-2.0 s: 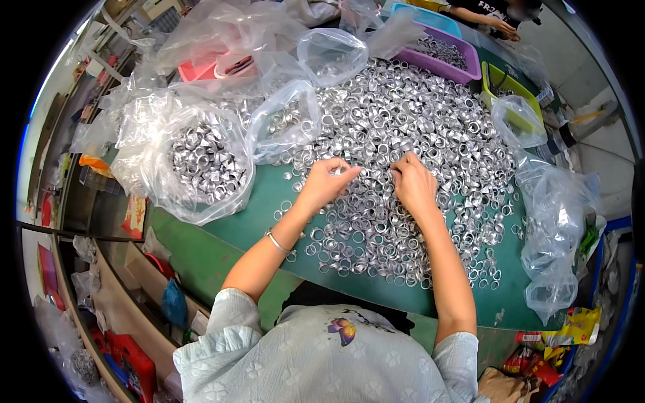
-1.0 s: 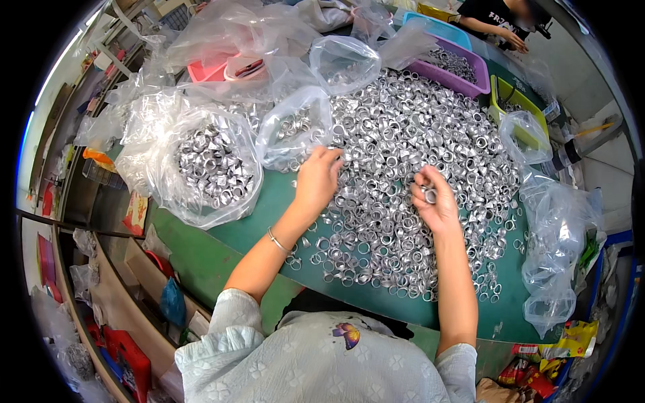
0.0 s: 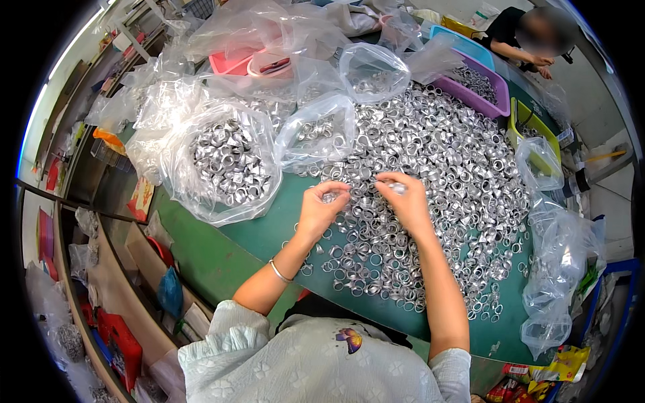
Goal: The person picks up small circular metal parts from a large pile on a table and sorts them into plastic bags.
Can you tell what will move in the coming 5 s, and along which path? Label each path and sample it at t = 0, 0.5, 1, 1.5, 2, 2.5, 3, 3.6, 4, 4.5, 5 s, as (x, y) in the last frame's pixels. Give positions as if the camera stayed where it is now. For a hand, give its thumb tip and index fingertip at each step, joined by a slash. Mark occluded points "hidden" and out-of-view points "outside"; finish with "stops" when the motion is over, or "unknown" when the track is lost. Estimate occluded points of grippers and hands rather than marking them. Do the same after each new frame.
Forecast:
handful of silver metal rings: (331, 195) (320, 185) (313, 208) (309, 224) (368, 235) (337, 239) (259, 184) hidden hidden hidden hidden
left hand: (349, 198)/(349, 190) (335, 183)/(330, 177) (327, 204)/(325, 191) (304, 201)/(320, 201) (355, 217)/(368, 207) (338, 219)/(353, 209) (239, 170)/(244, 167) (247, 139)/(236, 124) (281, 193)/(279, 175) (313, 213)/(317, 201) (311, 247)/(311, 234)
right hand: (380, 185)/(381, 180) (409, 175)/(405, 182) (362, 207)/(365, 200) (352, 196)/(355, 203) (390, 210)/(392, 200) (321, 232)/(333, 204) (310, 238)/(317, 211) (383, 240)/(385, 229) (409, 261)/(414, 251) (407, 279)/(414, 268) (329, 257)/(329, 252)

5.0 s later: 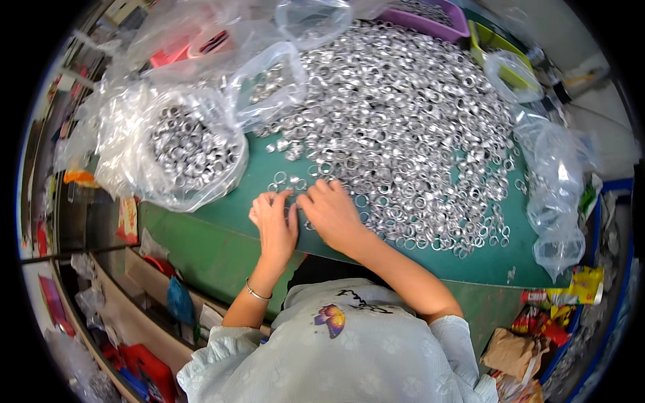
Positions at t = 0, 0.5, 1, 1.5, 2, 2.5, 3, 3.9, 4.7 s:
handful of silver metal rings: hidden hidden hidden hidden hidden (458, 155) (443, 152) (466, 152) (444, 171)
left hand: (292, 206)/(289, 192) (320, 187)/(325, 179) (383, 152)/(390, 144) (431, 159)/(450, 154) (464, 168)/(469, 157) (463, 149)/(470, 150) (457, 150)/(459, 153) (468, 142)/(473, 152) (455, 154)/(460, 163)
right hand: (314, 212)/(312, 207) (362, 187)/(359, 183) (463, 199)/(456, 202) (499, 188)/(504, 181) (509, 175)/(508, 177) (519, 175)/(512, 185) (489, 171)/(485, 182) (485, 164)/(489, 166) (494, 178)/(494, 175)

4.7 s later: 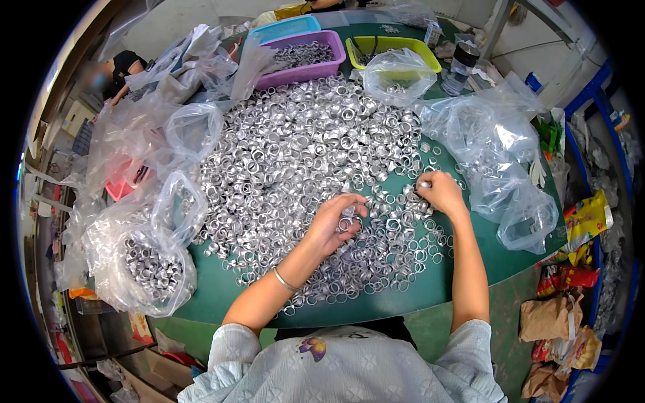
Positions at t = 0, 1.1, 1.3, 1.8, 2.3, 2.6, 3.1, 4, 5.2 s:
handful of silver metal rings: (348, 219) hidden hidden (375, 180) (357, 210) (386, 229) (353, 244) hidden hidden
left hand: (352, 198)/(363, 202) (378, 186)/(374, 182) (379, 180)/(378, 175) (380, 174)/(382, 169) (357, 191)/(364, 189) (367, 217)/(383, 213) (348, 225)/(369, 208) (131, 253)/(121, 251) (143, 253)/(127, 253)
right hand: (420, 190)/(420, 186) (420, 166)/(425, 157) (413, 169)/(421, 161) (454, 168)/(447, 158) (433, 170)/(433, 169) (409, 201)/(403, 198) (344, 246)/(344, 226) (315, 268)/(314, 263) (321, 249)/(314, 230)

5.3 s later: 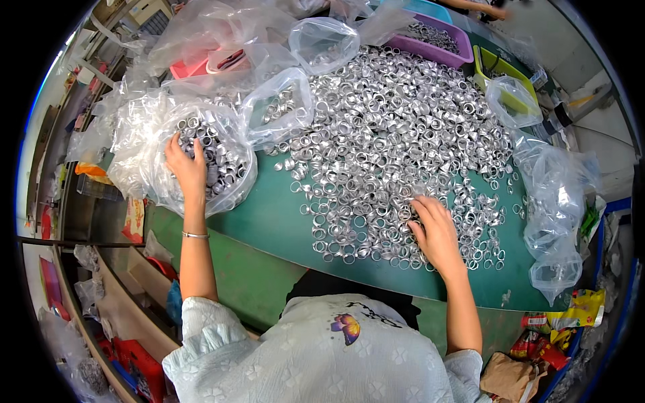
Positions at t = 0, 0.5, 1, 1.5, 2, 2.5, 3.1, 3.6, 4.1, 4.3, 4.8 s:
small bunch of silver metal rings: hidden hidden hidden (447, 188) (446, 222) (446, 219) (447, 215) (451, 225) (454, 246) (475, 251) (497, 239)
left hand: (196, 140)/(178, 132) (330, 155)/(333, 141) (384, 195)/(389, 179) (359, 215)/(366, 206) (381, 206)/(396, 192) (376, 219)/(387, 207) (372, 214)/(384, 208) (417, 235)/(428, 207) (415, 226)/(421, 215) (394, 205)/(411, 198) (427, 236)/(442, 222)
right hand: (411, 225)/(415, 206) (422, 160)/(422, 153) (405, 175)/(402, 170) (454, 192)/(449, 189) (440, 224)/(437, 215) (430, 221)/(430, 214) (444, 218)/(447, 209) (446, 221)/(445, 216) (447, 245)/(448, 231) (482, 253)/(482, 234) (485, 228)/(483, 224)

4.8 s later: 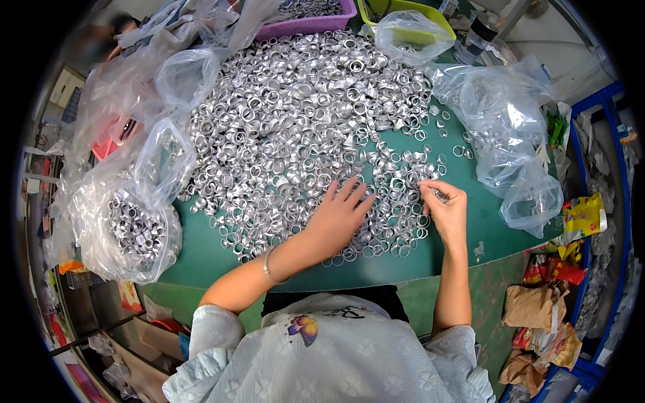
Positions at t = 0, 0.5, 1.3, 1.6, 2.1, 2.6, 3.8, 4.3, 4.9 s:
small bunch of silver metal rings: (440, 194) (410, 212) (449, 210) (512, 168) (503, 166) hidden hidden hidden hidden
silver metal ring: hidden hidden (364, 193) (360, 197) (356, 203) (346, 201) (341, 208) (343, 211) (336, 212)
small clear plastic bag with a few rings: (531, 205) (531, 205) (531, 205) (531, 205) (531, 205) (531, 205) (531, 205) (543, 199) (537, 202)
clear plastic bag of rings: (506, 166) (506, 166) (506, 166) (506, 166) (502, 165) (501, 166) (498, 158) (499, 162) (496, 157)
left hand: (358, 219)/(369, 199) (372, 184)/(373, 174) (363, 200)/(377, 183) (365, 202)/(375, 187) (359, 206)/(369, 192) (347, 207)/(358, 192) (340, 215)/(352, 198) (342, 218)/(353, 203) (337, 219)/(347, 201)
right hand: (421, 188)/(418, 184) (404, 213)/(405, 205) (458, 195)/(450, 192) (522, 156)/(521, 149) (496, 161)/(502, 153) (495, 146)/(499, 143) (490, 163)/(495, 154) (535, 195)/(539, 189) (495, 163)/(496, 156)

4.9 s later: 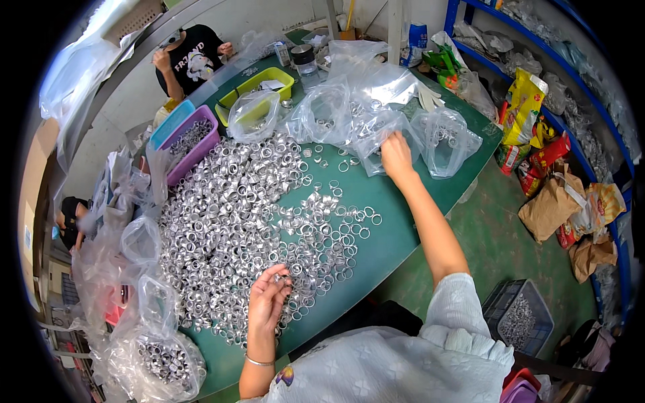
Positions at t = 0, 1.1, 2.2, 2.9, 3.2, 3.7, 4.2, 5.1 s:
silver metal ring: (279, 278) (275, 279) (283, 282) (300, 269) (319, 271) (318, 269) (301, 259) (292, 271)
left hand: (283, 282)/(282, 266) (274, 288)/(273, 270) (281, 287)/(281, 269) (295, 268)/(303, 250) (308, 268)/(321, 252) (316, 273)/(312, 256) (298, 272)/(289, 249) (291, 271)/(294, 268)
right hand: (385, 146)/(383, 140) (380, 143)/(381, 139) (335, 164)/(355, 138) (338, 220)/(332, 197) (320, 276)/(305, 264) (327, 269)/(320, 265) (309, 268)/(299, 251) (304, 275)/(293, 263)

